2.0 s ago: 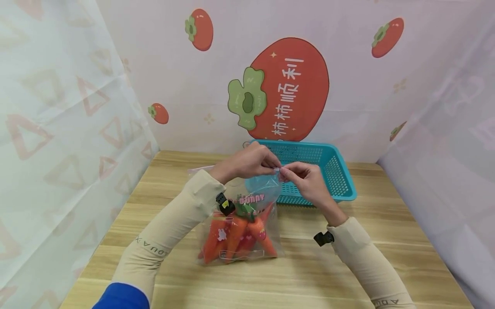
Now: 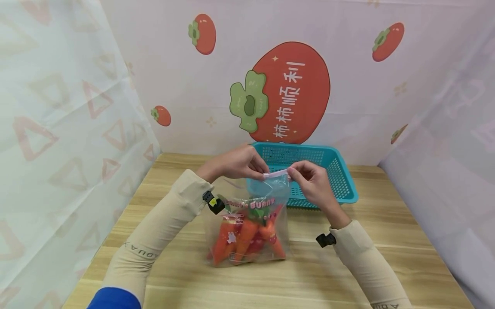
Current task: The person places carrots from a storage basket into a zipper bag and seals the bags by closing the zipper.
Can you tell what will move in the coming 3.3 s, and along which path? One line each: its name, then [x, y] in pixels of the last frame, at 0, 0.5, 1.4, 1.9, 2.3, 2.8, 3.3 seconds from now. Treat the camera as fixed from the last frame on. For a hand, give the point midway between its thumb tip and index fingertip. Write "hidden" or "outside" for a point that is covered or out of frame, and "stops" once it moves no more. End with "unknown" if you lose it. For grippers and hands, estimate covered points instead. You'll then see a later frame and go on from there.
clear zipper bag of carrots: [249, 220] [252, 218] [248, 220] [247, 221] [246, 222] [241, 219] [226, 201]
left hand: [267, 179] [251, 179] [244, 182] [226, 181] [209, 183] [196, 179] [181, 160]
right hand: [291, 172] [298, 171] [294, 173] [294, 174] [293, 173] [287, 170] [270, 160]

